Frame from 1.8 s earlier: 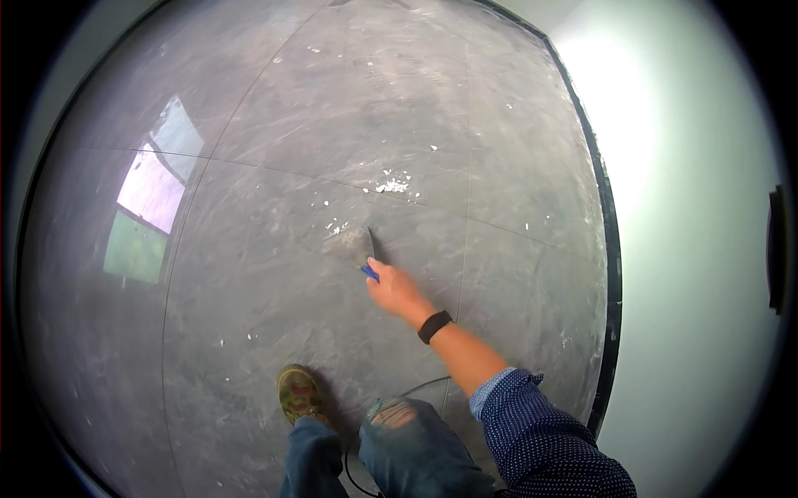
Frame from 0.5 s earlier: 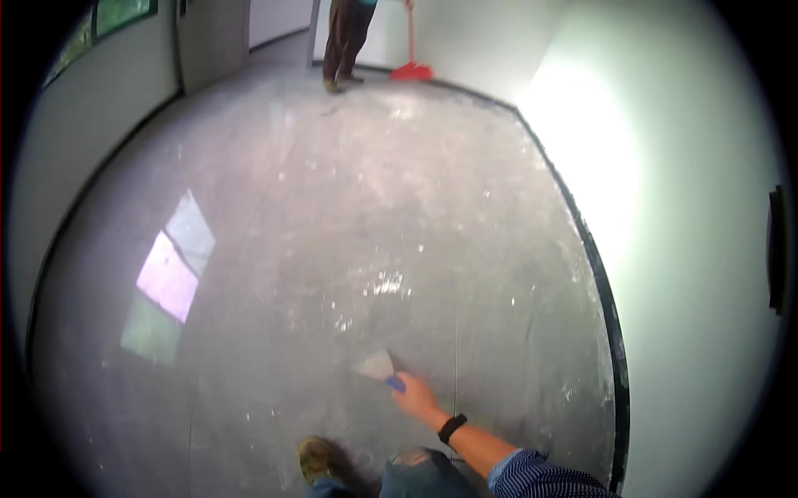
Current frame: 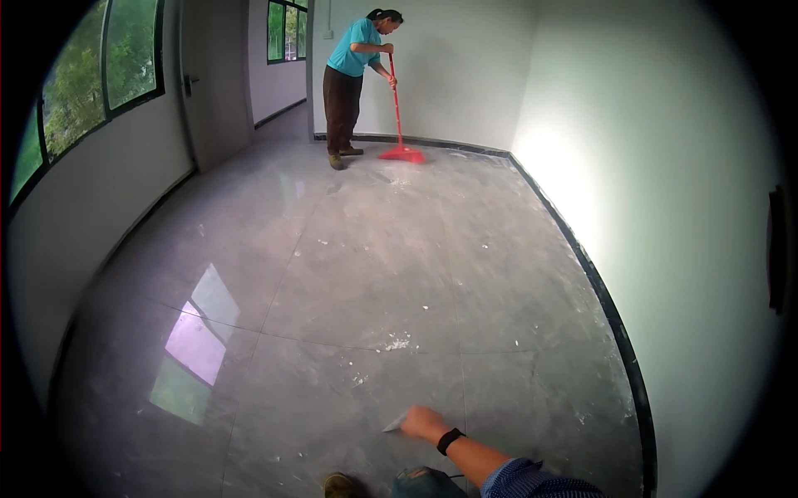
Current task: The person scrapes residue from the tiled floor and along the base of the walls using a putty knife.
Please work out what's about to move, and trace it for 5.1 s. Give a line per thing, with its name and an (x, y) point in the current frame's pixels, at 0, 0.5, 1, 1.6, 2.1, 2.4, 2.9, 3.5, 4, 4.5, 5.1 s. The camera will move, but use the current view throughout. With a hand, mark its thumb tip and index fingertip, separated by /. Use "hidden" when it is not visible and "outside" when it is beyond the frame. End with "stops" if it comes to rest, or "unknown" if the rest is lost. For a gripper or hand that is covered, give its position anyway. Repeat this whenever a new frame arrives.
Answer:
putty knife with blue handle: (401, 423) (393, 426) (395, 427) (395, 427) (404, 424) (405, 425) (407, 423) (422, 409) (424, 402) (431, 367) (441, 362)
left hand: outside outside outside outside outside outside outside outside outside (366, 480)/(370, 466) (364, 433)/(367, 423)
right hand: (407, 424)/(410, 422) (398, 421)/(404, 420) (397, 424)/(404, 422) (399, 424)/(405, 421) (408, 428)/(412, 426) (408, 429)/(413, 428) (414, 428)/(415, 423) (430, 421)/(434, 413) (434, 411)/(437, 402) (441, 377)/(446, 370) (451, 369)/(454, 363)

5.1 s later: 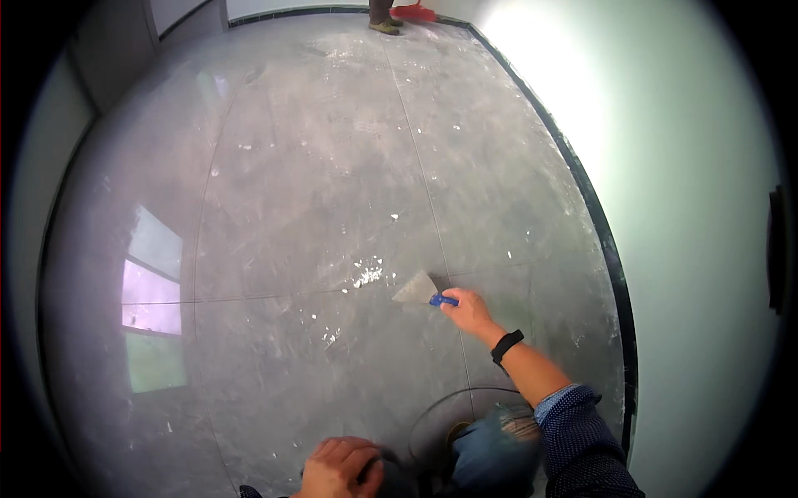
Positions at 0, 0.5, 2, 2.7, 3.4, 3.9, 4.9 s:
putty knife with blue handle: (426, 295) (426, 296) (413, 286) (402, 266) (383, 334) (319, 347) (338, 354)
left hand: (378, 469)/(376, 456) (354, 467)/(343, 460) (361, 489)/(353, 481) outside outside outside outside
right hand: (441, 305)/(443, 295) (430, 304)/(430, 299) (424, 297)/(424, 290) (417, 277)/(416, 267) (407, 343)/(403, 331) (348, 349)/(343, 336) (358, 356)/(347, 346)

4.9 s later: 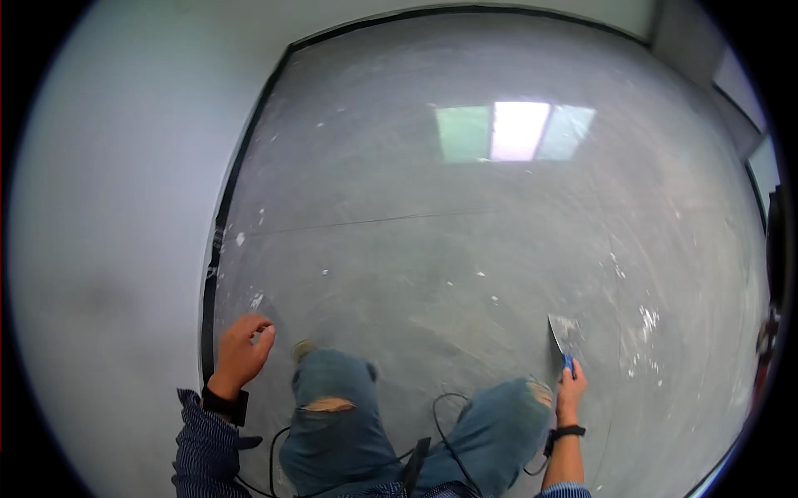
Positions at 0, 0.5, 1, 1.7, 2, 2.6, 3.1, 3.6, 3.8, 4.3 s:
putty knife with blue handle: (566, 349) (375, 293) (260, 273) (260, 240) (262, 242) (257, 240) (263, 233) (262, 234) (242, 236) (241, 237)
left hand: (268, 331)/(269, 326) (265, 366)/(255, 371) (284, 370)/(259, 381) (291, 378)/(262, 389) (287, 377)/(259, 388) (281, 367)/(272, 373) (261, 382)/(256, 387) (267, 359)/(261, 362) (282, 362)/(276, 365) (294, 351)/(286, 353)
right hand: (565, 367)/(570, 356) (394, 287)/(392, 277) (266, 262)/(265, 263) (267, 241)/(268, 234) (271, 245)/(269, 238) (266, 240)/(266, 235) (267, 230)/(269, 228) (265, 231)/(266, 229) (250, 233)/(251, 232) (247, 233)/(248, 233)

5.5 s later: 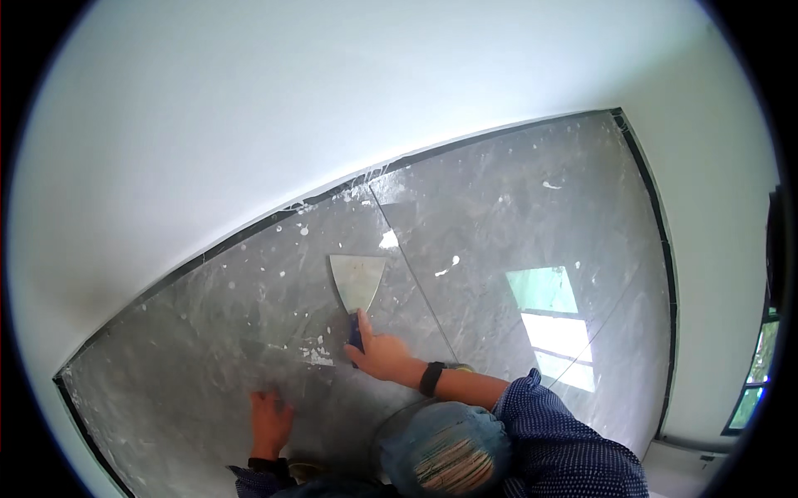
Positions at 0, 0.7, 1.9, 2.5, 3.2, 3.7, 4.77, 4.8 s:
putty knife with blue handle: (357, 303) (350, 320) (355, 274) (342, 301) (370, 218) (439, 206) (370, 232) (364, 232)
left hand: (290, 409)/(278, 399) (307, 406)/(293, 388) (293, 396)/(289, 387) (291, 393)/(287, 386) (295, 394)/(291, 389) (296, 401)/(290, 395) (304, 404)/(297, 399) (305, 405)/(298, 400)
right hand: (356, 350)/(367, 307) (337, 355)/(330, 346) (332, 315)/(327, 306) (329, 320)/(326, 309) (359, 227)/(361, 221) (439, 198)/(435, 197) (371, 218)/(369, 217) (361, 220)/(359, 219)

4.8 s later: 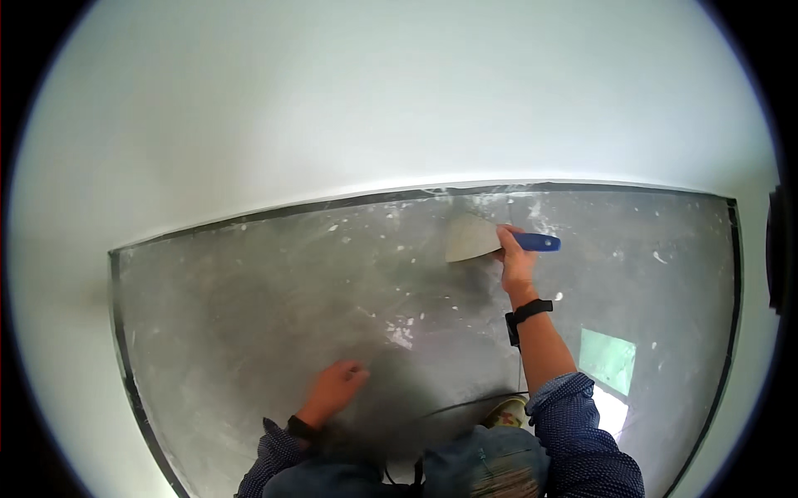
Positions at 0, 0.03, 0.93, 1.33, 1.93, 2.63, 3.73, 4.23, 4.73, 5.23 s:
putty knife with blue handle: (494, 240) (488, 238) (396, 302) (425, 256) (269, 245) (257, 275) (318, 246) (401, 243) (241, 248) (351, 220)
left hand: (361, 373)/(355, 366) (362, 374)/(356, 367) (408, 358)/(403, 339) (320, 298)/(319, 288) (276, 354)/(240, 339) (270, 346)/(239, 332) (292, 260)/(286, 257) (367, 261)/(356, 250) (234, 274)/(225, 270) (332, 241)/(323, 230)
right hand: (500, 227)/(497, 226) (490, 226)/(487, 225) (432, 298)/(428, 288) (460, 271)/(455, 250) (291, 251)/(290, 235) (273, 297)/(281, 285) (512, 340)/(506, 333) (502, 333)/(500, 331) (511, 331)/(510, 329) (509, 331)/(510, 329)

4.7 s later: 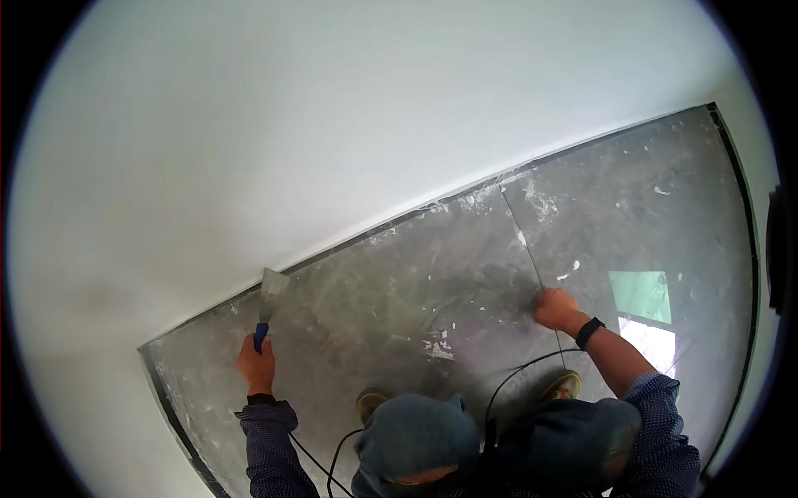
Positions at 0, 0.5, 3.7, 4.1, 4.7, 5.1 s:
putty knife with blue handle: (267, 311) (361, 255) (473, 211) (397, 282) (504, 209) (411, 236)
left hand: (269, 338)/(259, 336) (351, 281)/(338, 273) unknown
right hand: (542, 310)/(542, 309) (540, 311)/(542, 309) (448, 221)/(441, 237) (401, 300)/(406, 314) (520, 230)/(526, 214) (431, 246)/(434, 233)

